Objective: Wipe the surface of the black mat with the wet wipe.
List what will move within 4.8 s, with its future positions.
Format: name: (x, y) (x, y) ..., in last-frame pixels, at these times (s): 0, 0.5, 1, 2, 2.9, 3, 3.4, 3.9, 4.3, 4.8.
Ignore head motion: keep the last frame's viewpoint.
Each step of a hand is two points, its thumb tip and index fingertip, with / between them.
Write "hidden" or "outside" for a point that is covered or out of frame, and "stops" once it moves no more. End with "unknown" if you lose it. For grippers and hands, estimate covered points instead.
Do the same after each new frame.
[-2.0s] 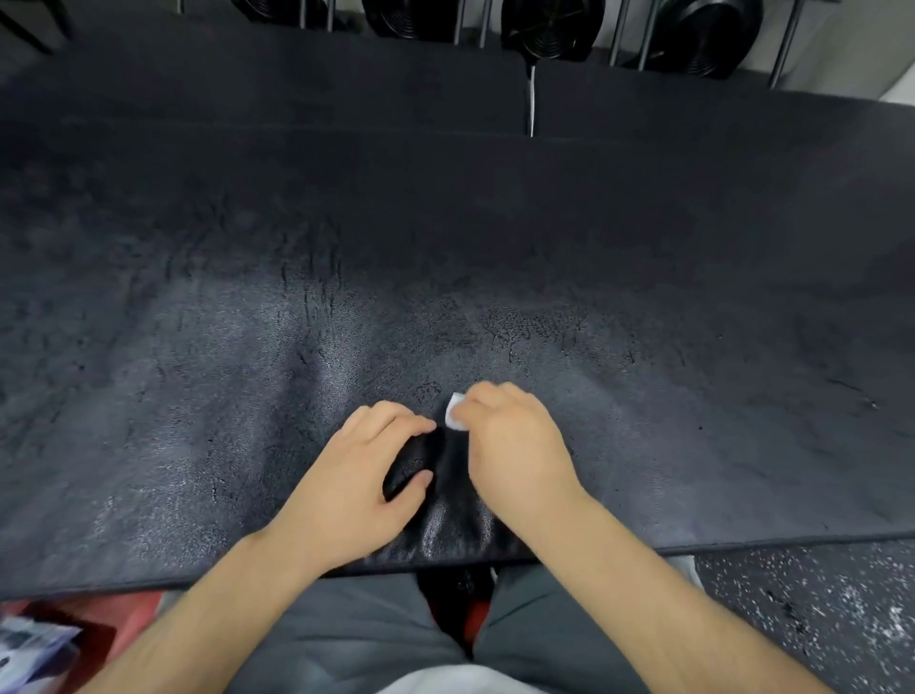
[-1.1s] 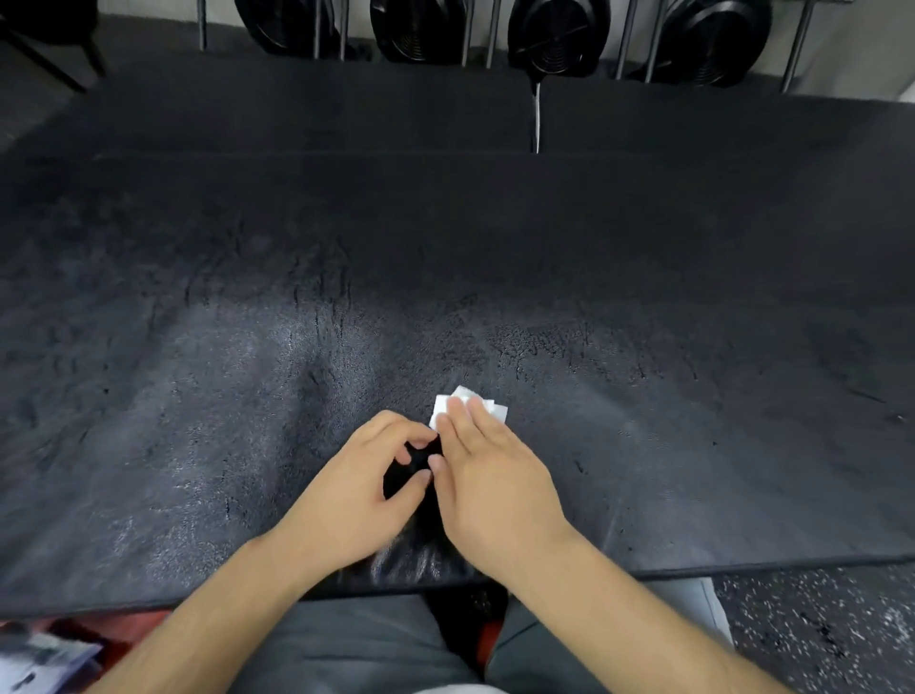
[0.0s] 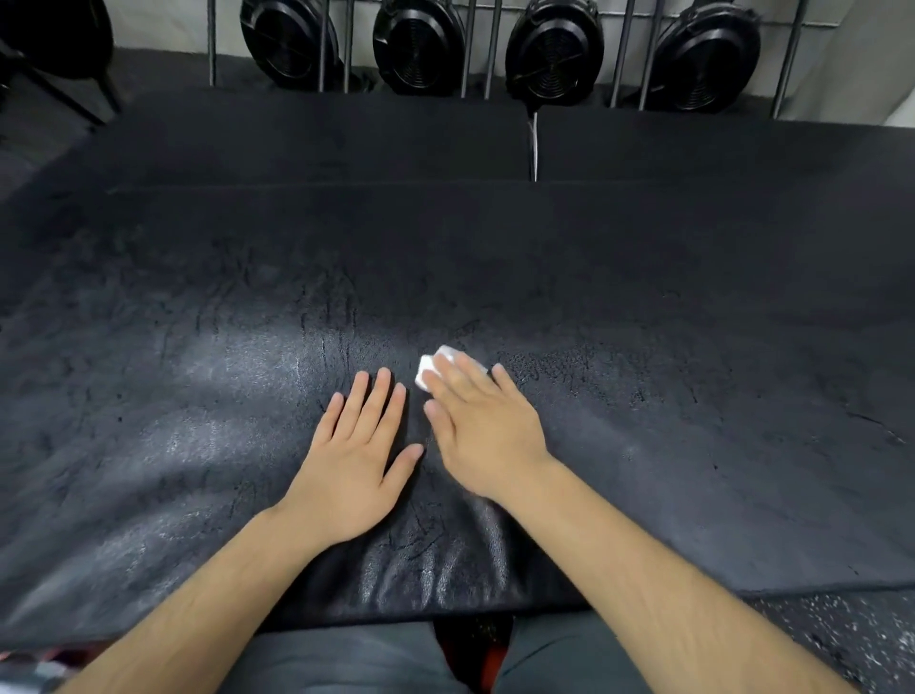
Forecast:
white wet wipe: (442, 363) (472, 315) (438, 318) (459, 291) (445, 244) (442, 255) (453, 227) (434, 204) (450, 189) (418, 186)
left hand: (412, 445)/(395, 383) (432, 387)/(400, 316) (426, 363)/(391, 289) (448, 339)/(410, 255) (442, 336)/(415, 255) (433, 310)/(410, 242) (437, 304)/(404, 230) (437, 303)/(403, 227) (438, 288)/(409, 216) (441, 294)/(413, 216)
right hand: (436, 402)/(429, 367) (456, 348)/(456, 324) (426, 355)/(417, 325) (450, 319)/(439, 302) (431, 262)/(424, 252) (436, 275)/(424, 258) (446, 244)/(436, 234) (417, 220)/(415, 213) (441, 203)/(434, 194) (406, 205)/(406, 202)

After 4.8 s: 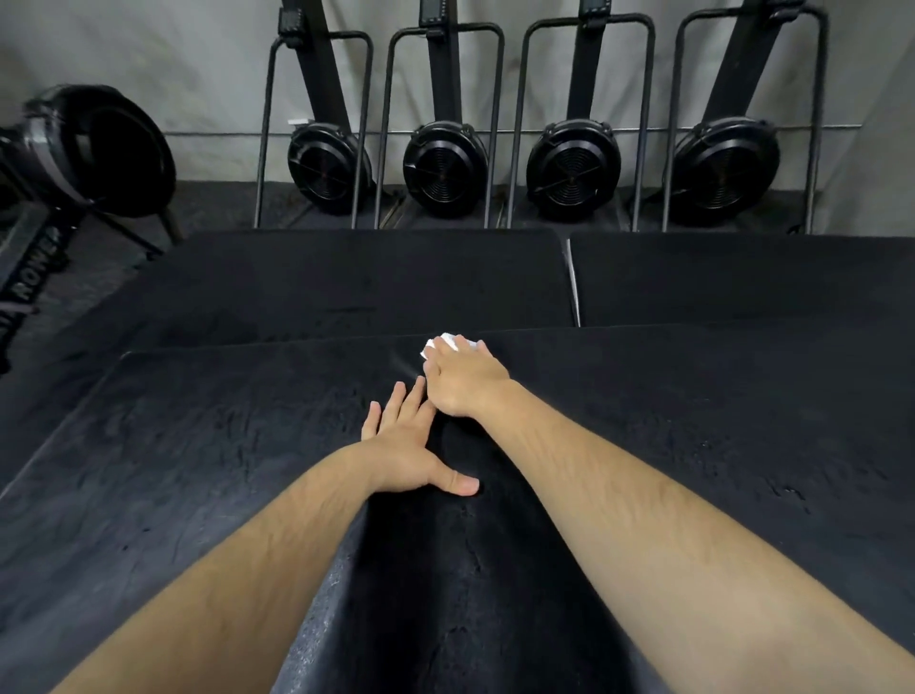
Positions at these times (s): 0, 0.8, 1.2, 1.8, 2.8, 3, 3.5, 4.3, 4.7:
white wet wipe: (446, 342) (520, 351) (524, 342) (515, 364) (526, 428) (558, 435) (552, 488) (572, 563) (569, 612)
left hand: (477, 490)/(441, 381) (486, 482)/(481, 390) (501, 472)/(484, 390) (501, 476)/(483, 390) (489, 474)/(484, 393) (486, 474)/(483, 394) (496, 521)/(502, 438) (498, 563)/(504, 480) (496, 574)/(487, 496)
right hand: (433, 366)/(432, 356) (511, 368)/(501, 350) (511, 363)/(505, 346) (502, 385)/(492, 363) (511, 464)/(497, 441) (550, 466)/(531, 441) (547, 525)/(523, 480) (538, 624)/(535, 552) (545, 688)/(529, 603)

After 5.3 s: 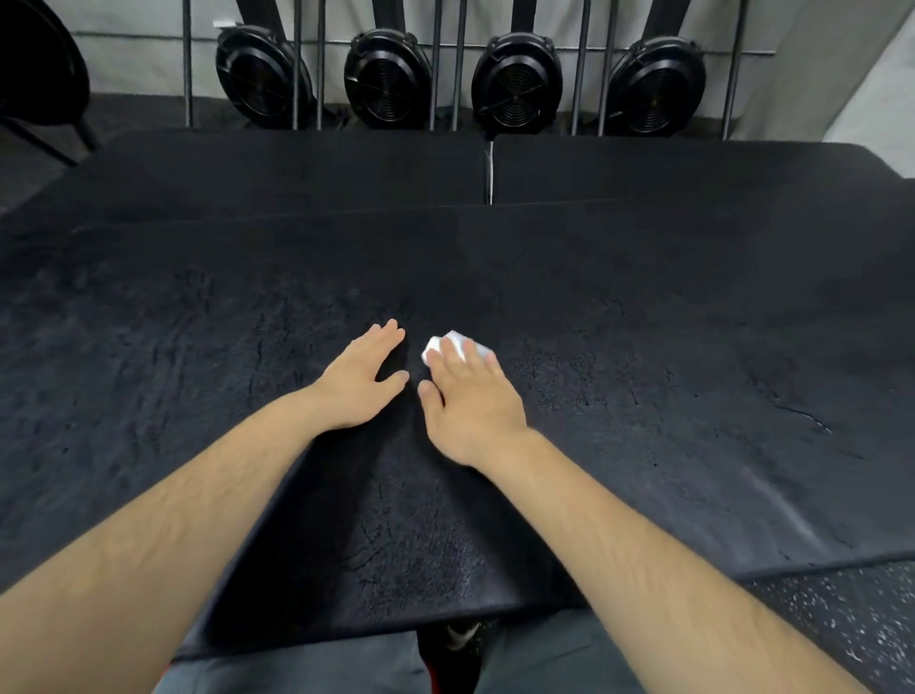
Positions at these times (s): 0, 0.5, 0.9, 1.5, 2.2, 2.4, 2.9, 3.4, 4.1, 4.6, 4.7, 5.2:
white wet wipe: (455, 346) (457, 379) (439, 383) (450, 391) (453, 402) (468, 384) (434, 468) (468, 513) (476, 585) (547, 555) (542, 554) (519, 551)
left hand: (403, 374)/(399, 326) (401, 372)/(397, 326) (410, 402)/(409, 350) (404, 405)/(409, 351) (402, 418)/(407, 365) (402, 457)/(408, 397) (400, 483)/(403, 422) (394, 528)/(405, 462) (377, 536)/(399, 477) (385, 539)/(406, 481) (426, 566)/(448, 503) (476, 626)/(497, 559)
right hand: (428, 379)/(431, 350) (442, 405)/(431, 380) (413, 414)/(419, 387) (421, 426)/(427, 390) (425, 433)/(429, 401) (454, 410)/(448, 390) (413, 511)/(412, 473) (461, 550)/(446, 516) (473, 649)/(453, 586) (544, 596)/(517, 546) (529, 603)/(508, 551) (551, 570)/(529, 582)

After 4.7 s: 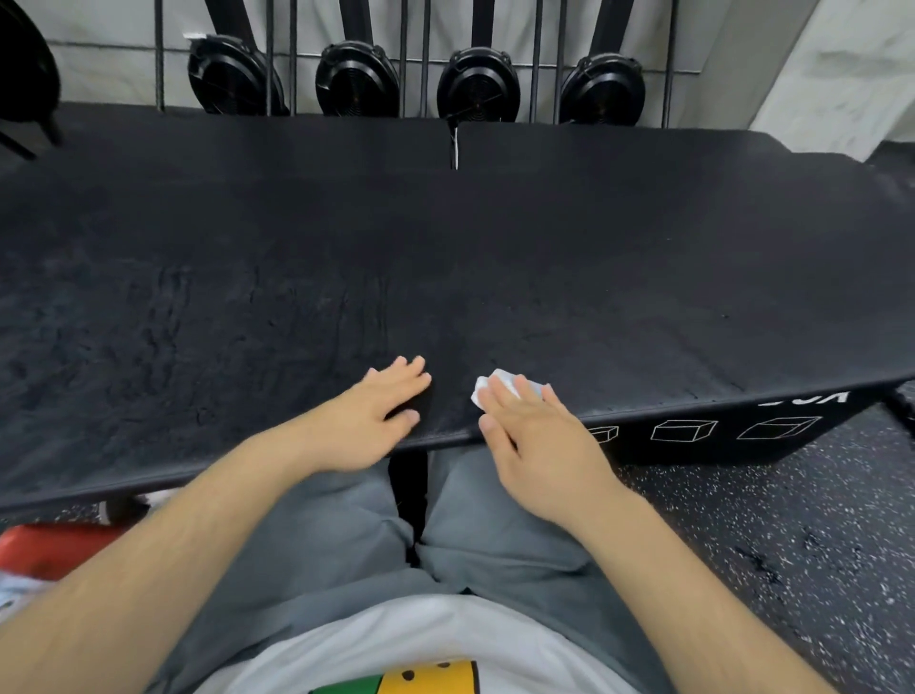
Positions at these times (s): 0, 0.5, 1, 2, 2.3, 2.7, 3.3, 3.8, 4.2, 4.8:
white wet wipe: (502, 385) (485, 394) (481, 382) (396, 421) (371, 415) (364, 385) (373, 383) (368, 390) (390, 383) (385, 351)
left hand: (411, 411)/(426, 369) (453, 455)/(468, 405) (427, 433)/(437, 422) (380, 440)/(370, 426) (374, 427)/(376, 416) (360, 392)/(370, 390) (371, 387)/(362, 398) (359, 396)/(349, 402) (386, 388)/(372, 397) (373, 357)/(367, 368)
right hand: (492, 415)/(476, 392) (511, 406)/(493, 415) (490, 380)/(486, 401) (407, 426)/(402, 439) (387, 419)/(373, 428) (381, 397)/(364, 402) (389, 376)/(374, 396) (383, 396)/(372, 414) (407, 386)/(396, 398) (401, 351)/(396, 370)

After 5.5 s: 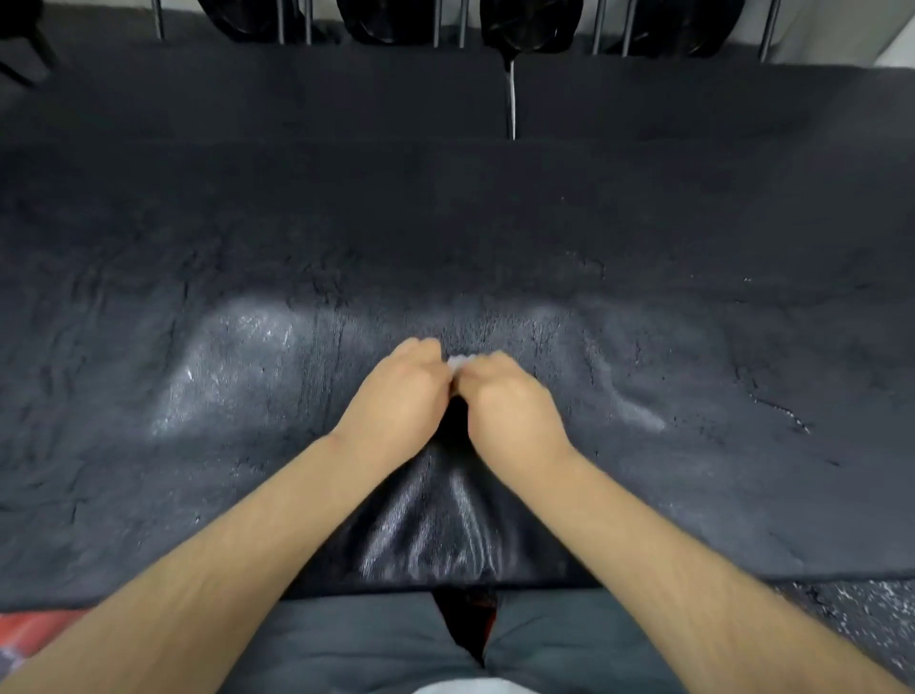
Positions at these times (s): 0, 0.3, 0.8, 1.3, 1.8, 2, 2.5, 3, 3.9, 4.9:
white wet wipe: (459, 365) (462, 358) (450, 348) (450, 334) (450, 333) (451, 326) (461, 305) (439, 276) (443, 237) (425, 183)
left hand: (429, 391)/(434, 402) (429, 377)/(433, 393) (449, 397)/(457, 362) (457, 382)/(462, 358) (453, 382)/(464, 348) (450, 368)/(467, 333) (473, 344)/(480, 315) (465, 312)/(450, 296) (463, 270)/(457, 240) (437, 206)/(440, 188)
right hand: (483, 403)/(457, 398) (494, 390)/(471, 392) (490, 337)/(501, 291) (482, 401)/(499, 299) (490, 395)/(511, 273) (491, 395)/(511, 272) (495, 348)/(512, 244) (492, 348)/(507, 243) (497, 355)/(503, 243) (472, 274)/(503, 228)

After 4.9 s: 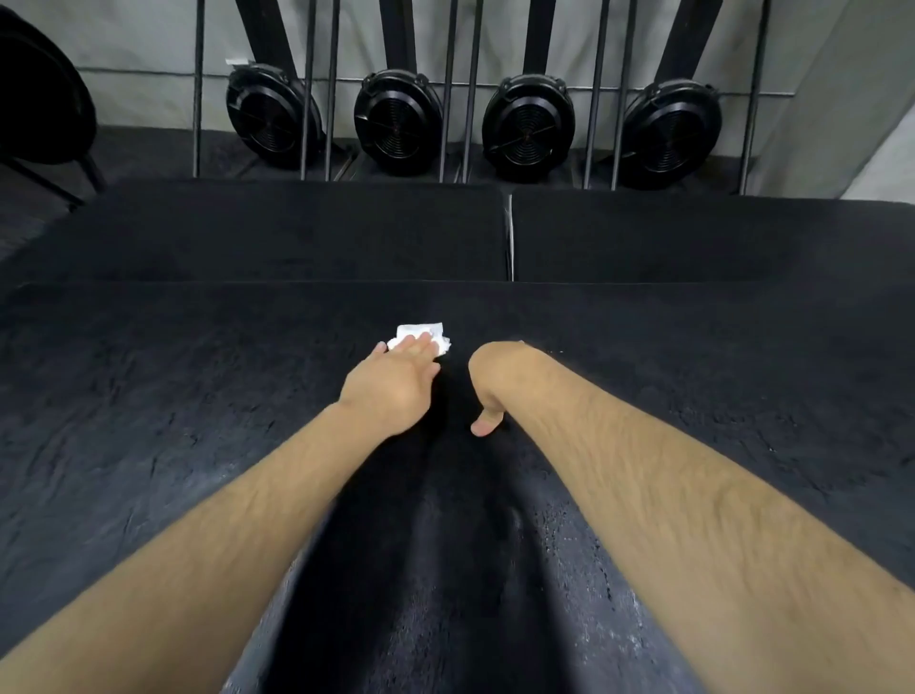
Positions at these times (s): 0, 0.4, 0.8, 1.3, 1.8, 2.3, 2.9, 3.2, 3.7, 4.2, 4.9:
white wet wipe: (420, 338) (429, 303) (441, 280) (471, 289) (458, 322) (466, 306) (462, 336) (491, 354) (479, 332) (495, 339) (484, 346)
left hand: (432, 363)/(436, 339) (438, 326)/(440, 303) (455, 301)/(451, 281) (479, 304)/(481, 291) (461, 344)/(472, 327) (467, 325)/(476, 309) (464, 359)/(476, 344) (437, 368)/(450, 332) (428, 374)/(432, 342) stops
right hand: (469, 431)/(503, 373) (469, 436)/(499, 363) (474, 438)/(503, 365) (476, 434)/(495, 362) (473, 431)/(506, 340) (470, 430)/(492, 350) (473, 418)/(517, 347) (460, 418)/(461, 335) (448, 366)/(456, 342) (473, 363)/(480, 358) (489, 338)/(496, 357)

